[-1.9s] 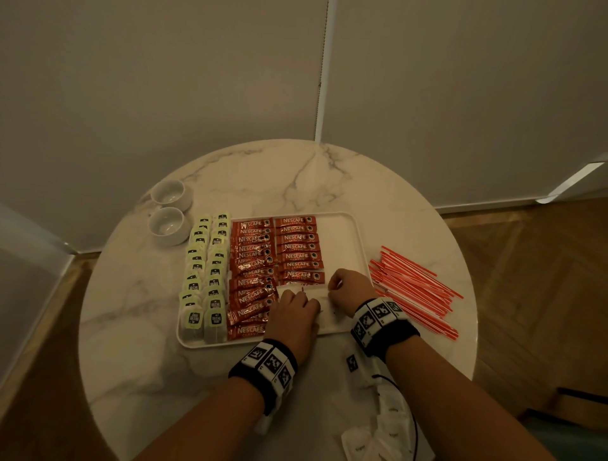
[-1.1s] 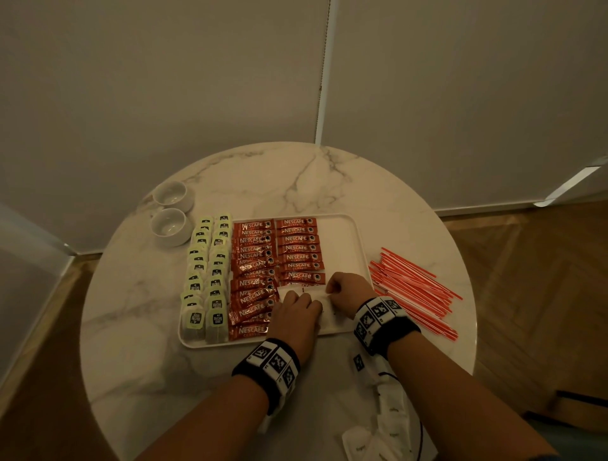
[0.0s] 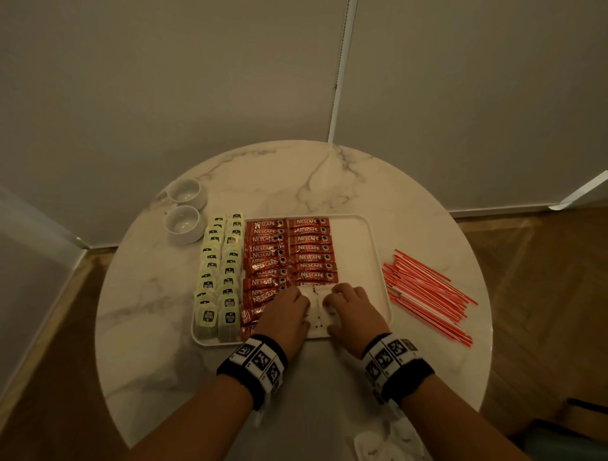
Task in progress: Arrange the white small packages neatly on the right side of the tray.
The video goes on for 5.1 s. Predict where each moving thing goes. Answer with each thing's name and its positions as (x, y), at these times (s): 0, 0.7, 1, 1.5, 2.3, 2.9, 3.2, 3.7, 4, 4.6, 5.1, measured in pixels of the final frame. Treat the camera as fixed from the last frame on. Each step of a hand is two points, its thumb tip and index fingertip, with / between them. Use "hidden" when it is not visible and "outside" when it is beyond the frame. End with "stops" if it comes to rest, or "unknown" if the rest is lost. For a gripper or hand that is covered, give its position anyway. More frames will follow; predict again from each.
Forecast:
bunch of red Nescafe sachets: (313, 250) (313, 250) (313, 250) (309, 244) (312, 239) stops
left hand: (312, 315)/(312, 301) (296, 308)/(293, 281) (263, 320)/(270, 303) (283, 277)/(280, 271) (299, 227)/(301, 227) (282, 233)/(293, 221) (284, 232)/(293, 221) (284, 232)/(292, 226) (300, 261)/(306, 260) (293, 220)/(292, 220) (307, 212)/(304, 213)
right hand: (326, 323)/(322, 298) (323, 305)/(325, 281) (326, 265)/(324, 253) (325, 261)/(327, 252) (322, 229)/(322, 229) (325, 220)/(324, 218) (328, 217)/(330, 215) (333, 220)/(336, 225) (323, 264)/(331, 266) (333, 251)/(331, 247) (325, 232)/(324, 226)

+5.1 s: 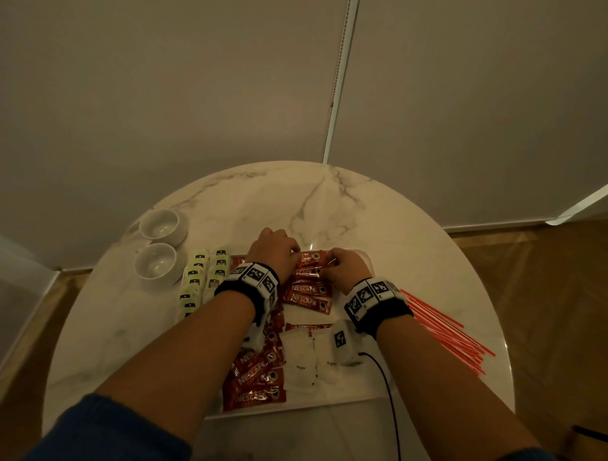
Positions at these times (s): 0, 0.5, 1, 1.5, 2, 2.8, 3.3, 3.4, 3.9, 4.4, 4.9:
small stack of white packets: (299, 357) (299, 357) (299, 357) (299, 357) (299, 357) (299, 357) (299, 357) (299, 357) (299, 357) (298, 344) (299, 324)
small stack of white packets: (327, 358) (327, 358) (327, 358) (327, 358) (327, 358) (327, 358) (327, 358) (327, 358) (327, 358) (328, 348) (327, 323)
red Nescafe sachet: (308, 326) (308, 326) (308, 326) (308, 326) (308, 326) (313, 328) (305, 300) stops
left hand: (301, 250)/(298, 249) (306, 256)/(308, 254) (291, 262)/(294, 261) (287, 264)/(299, 256) (286, 266)/(310, 252) (291, 317)/(288, 314) (285, 284)/(279, 292) (284, 278)/(277, 286) (296, 307)/(294, 303) (302, 385)/(308, 366) (299, 359)/(304, 344)
right hand: (323, 271)/(321, 264) (326, 270)/(331, 264) (308, 311)/(310, 292) (307, 306)/(309, 286) (307, 299)/(307, 289) (331, 324)/(331, 317) (329, 301)/(327, 298) (330, 293)/(327, 290) (334, 303)/(335, 290) (331, 379)/(319, 352) (335, 352)/(320, 327)

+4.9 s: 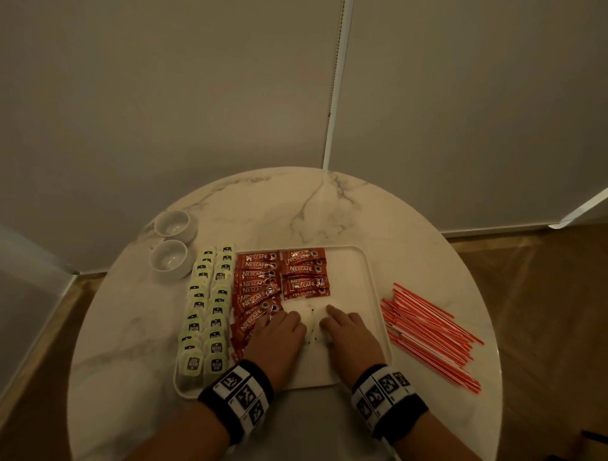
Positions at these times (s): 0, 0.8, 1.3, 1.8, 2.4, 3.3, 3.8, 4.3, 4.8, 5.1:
small stack of white packets: (323, 312) (317, 301) hidden hidden (320, 309) stops
bunch of white packets: hidden hidden hidden hidden hidden hidden outside outside (314, 389) (294, 376)
small white packet: hidden hidden hidden hidden hidden hidden outside outside (347, 358) (326, 337)
left hand: (297, 344)/(302, 331) (255, 349)/(253, 342) (240, 339)/(236, 331) (259, 399)/(255, 372) (256, 352)/(256, 335) (297, 354)/(304, 325) outside outside (305, 390)/(309, 389) (287, 381)/(290, 366)
right hand: (331, 338)/(317, 315) (294, 337)/(288, 319) (278, 330)/(270, 307) (275, 319)/(275, 301) (307, 315)/(310, 297) (325, 332)/(319, 312) outside/(406, 428) outside/(392, 442) (358, 355)/(348, 340) (339, 330)/(335, 320)

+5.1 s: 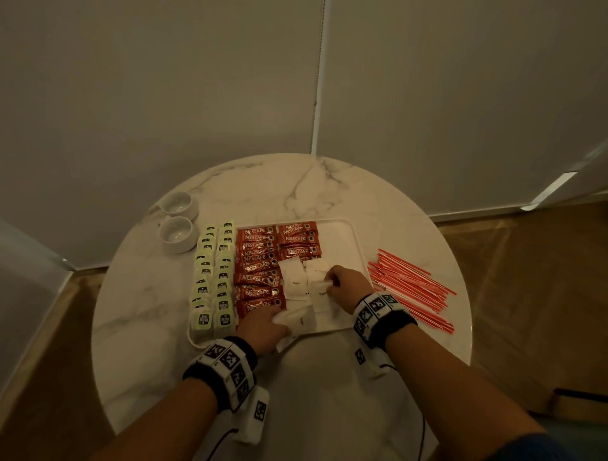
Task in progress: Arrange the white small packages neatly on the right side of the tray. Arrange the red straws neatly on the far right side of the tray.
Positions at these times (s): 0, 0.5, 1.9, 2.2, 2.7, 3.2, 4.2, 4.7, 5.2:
bunch of red straws: (414, 276) (414, 276) (414, 276) (414, 276) (414, 276) (414, 276) (404, 270) (424, 257) (396, 315)
bunch of white packets: (295, 322) (287, 325) (297, 305) stops
small white packet: (321, 294) (321, 313) hidden (322, 306) stops
left hand: (289, 327)/(291, 317) (282, 329)/(282, 322) (287, 278)/(290, 269) (280, 269)/(280, 265) (279, 267)/(280, 260) (274, 275)/(278, 270) (343, 340)/(351, 339) (386, 305)/(382, 283) (411, 325)/(420, 314)
right hand: (333, 286)/(328, 279) (332, 297)/(328, 298) (305, 294)/(298, 288) (320, 283)/(316, 267) (325, 280)/(326, 264) (376, 272)/(375, 256) (412, 281)/(415, 270) (426, 267)/(427, 266) (376, 337)/(371, 316)

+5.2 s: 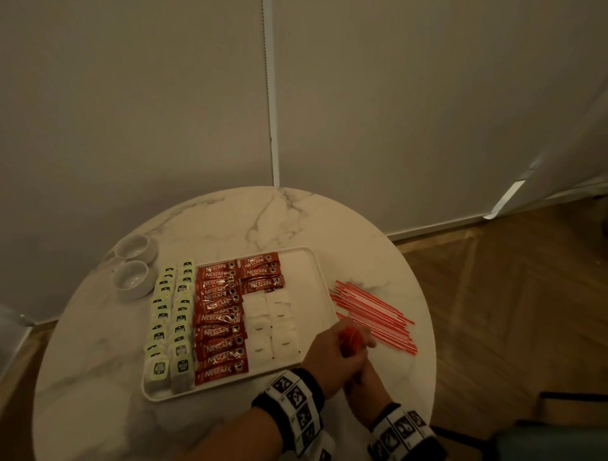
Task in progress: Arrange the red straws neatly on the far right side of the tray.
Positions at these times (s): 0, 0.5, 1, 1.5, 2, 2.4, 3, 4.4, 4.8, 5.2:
bunch of red straws: (351, 340) (343, 363) (309, 277) (295, 261) (295, 262) (296, 267) (298, 269) stops
bunch of red straws: (374, 315) (374, 315) (374, 315) (374, 315) (374, 315) (374, 315) (374, 315) (354, 302) (355, 307) (350, 316)
left hand: (364, 349)/(370, 338) (355, 368)/(357, 357) (280, 276)/(278, 275) (253, 290)/(254, 282) (263, 298)/(266, 288) (258, 301)/(262, 290) (257, 307)/(261, 296) (304, 336)/(311, 330) (299, 343)/(306, 338) (305, 355)/(313, 352)
right hand: (335, 365)/(329, 344) (323, 383)/(329, 355) (307, 299)/(313, 294) (302, 279)/(313, 269) (289, 292)/(294, 266) (302, 309)/(300, 276) (300, 307)/(295, 298) (365, 321)/(371, 306) (366, 321)/(368, 325) (363, 325)/(365, 324)

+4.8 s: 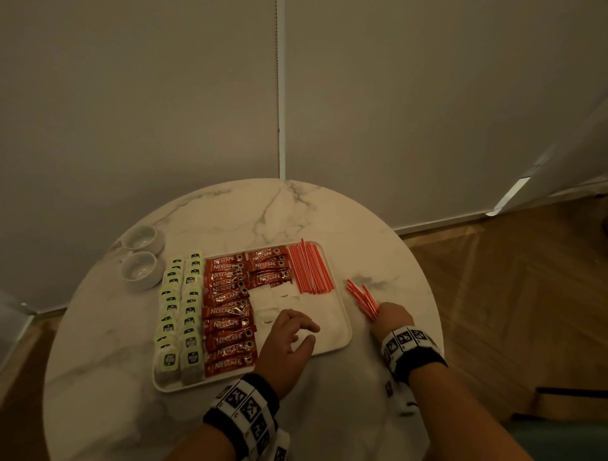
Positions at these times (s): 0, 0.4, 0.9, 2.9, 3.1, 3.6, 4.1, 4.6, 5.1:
bunch of red straws: (367, 302) (362, 310) (350, 322) (330, 345) (330, 303) (319, 288) (321, 301) (326, 318) (326, 317)
left hand: (312, 337)/(319, 332) (317, 349)/(325, 346) (339, 356)/(332, 330) (349, 358)/(340, 323) (326, 317)/(308, 291) (301, 322)/(304, 302) (301, 325)/(314, 301) (329, 347)/(321, 323) (328, 339)/(323, 328)
right hand: (375, 316)/(377, 320) (373, 320)/(374, 319) (354, 336)/(356, 334) (326, 354)/(314, 348) (321, 324)/(326, 318) (320, 301)/(329, 295) (316, 311)/(336, 304) (316, 276)/(307, 265) (320, 281)/(308, 274)

